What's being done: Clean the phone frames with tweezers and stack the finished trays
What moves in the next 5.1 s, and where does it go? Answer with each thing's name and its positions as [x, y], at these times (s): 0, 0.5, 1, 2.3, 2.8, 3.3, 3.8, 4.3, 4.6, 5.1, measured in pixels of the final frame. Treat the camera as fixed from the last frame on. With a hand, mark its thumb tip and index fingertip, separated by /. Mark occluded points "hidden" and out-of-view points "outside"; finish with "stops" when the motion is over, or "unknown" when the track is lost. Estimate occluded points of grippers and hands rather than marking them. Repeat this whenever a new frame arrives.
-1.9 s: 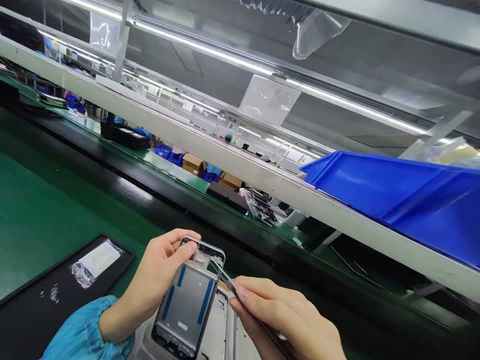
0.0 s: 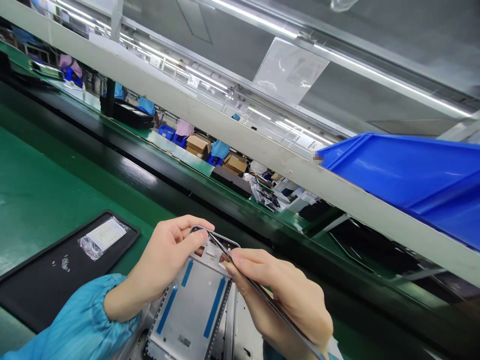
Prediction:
metal tweezers: [259, 291] [266, 294] [312, 297] [421, 351] [302, 284] [271, 267] [257, 259] [249, 265] [252, 264] [291, 261]
silver phone frame with blue strips: [193, 300] [197, 304] [193, 302] hidden [188, 278] stops
silver phone frame with blue strips: hidden hidden hidden [223, 309] [223, 309] [215, 312] [223, 302] [204, 284] [215, 292] [224, 320]
right hand: [235, 265]/[231, 270] [242, 277]/[241, 276] [291, 289]/[286, 280] [355, 286]/[352, 305] [219, 284]/[223, 287] [209, 288]/[213, 284] [241, 264]/[245, 260] [244, 265]/[247, 260] [246, 265]/[247, 260] [264, 247]/[258, 242]

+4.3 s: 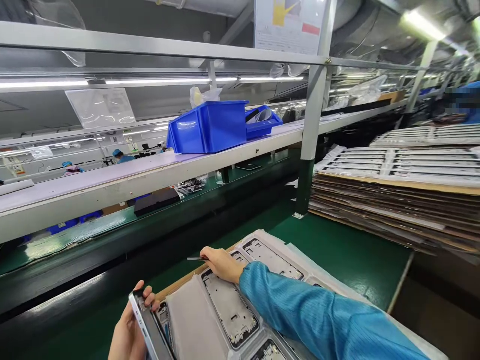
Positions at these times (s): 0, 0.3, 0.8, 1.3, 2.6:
metal tweezers: [201, 259] [201, 256] [184, 245] outside [173, 238]
silver phone frame with blue strips: [155, 342] [156, 341] outside outside outside
left hand: [140, 291]/[142, 282] [142, 293]/[148, 282] [139, 303]/[140, 306] [101, 322]/[122, 300] [113, 336]/outside
right hand: [198, 264]/[199, 257] [198, 263]/[198, 257] [159, 261]/[162, 257] [124, 312]/[89, 328] [149, 248]/[143, 266]

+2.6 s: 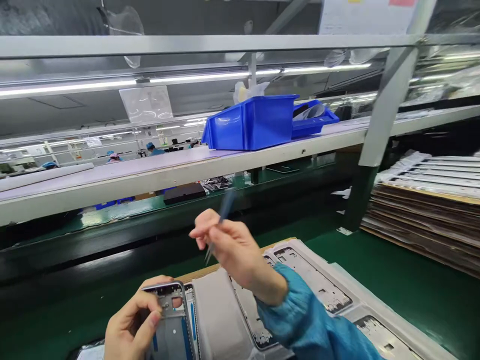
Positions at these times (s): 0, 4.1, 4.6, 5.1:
metal tweezers: [219, 226] [199, 268] [191, 312] [186, 314]
silver phone frame with blue strips: [169, 345] [124, 342] outside outside
left hand: [163, 298]/[157, 317] [136, 317]/[148, 304] [144, 306]/[148, 282] [145, 301]/[158, 281]
right hand: [200, 230]/[189, 245] [167, 280]/[188, 291] [165, 325]/[178, 328] unknown

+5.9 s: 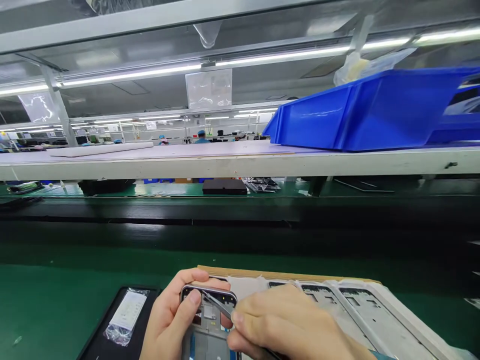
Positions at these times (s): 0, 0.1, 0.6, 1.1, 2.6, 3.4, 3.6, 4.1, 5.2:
metal tweezers: [244, 325] [241, 331] [237, 331] [241, 331] [237, 331] [245, 334] [260, 348] [270, 341] [272, 344]
silver phone frame with blue strips: [210, 347] [209, 349] [211, 350] [210, 351] stops
left hand: [204, 286]/[207, 278] [204, 286]/[207, 279] [205, 287]/[207, 279] [203, 286]/[208, 279] [202, 281]/[210, 275] [199, 281]/[206, 267] [200, 281]/[206, 266] [203, 281]/[207, 268] [205, 280]/[208, 277]
right hand: [239, 342]/[245, 356] [235, 342]/[236, 352] [237, 341]/[230, 353] [238, 338]/[234, 350] [237, 338]/[241, 358] [244, 337]/[222, 343] [237, 331]/[233, 341] [227, 323]/[226, 325] [230, 323]/[231, 329]

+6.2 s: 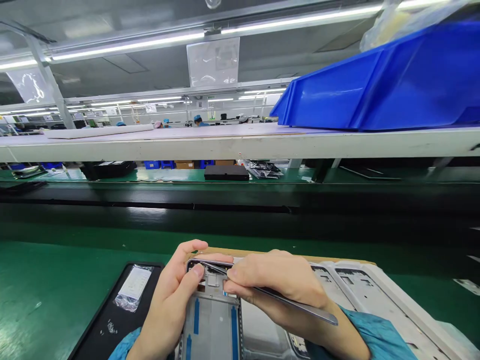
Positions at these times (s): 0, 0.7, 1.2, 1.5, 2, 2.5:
metal tweezers: [269, 292] [278, 297] [282, 306] [281, 301] [280, 298] [277, 301]
left hand: [207, 257]/[206, 245] [205, 259]/[209, 250] [210, 260]/[212, 258] stops
right hand: [230, 287]/[233, 293] [235, 293]/[236, 297] [237, 295]/[237, 300] [241, 296]/[240, 298] [238, 296]/[237, 297] [235, 292]/[235, 295]

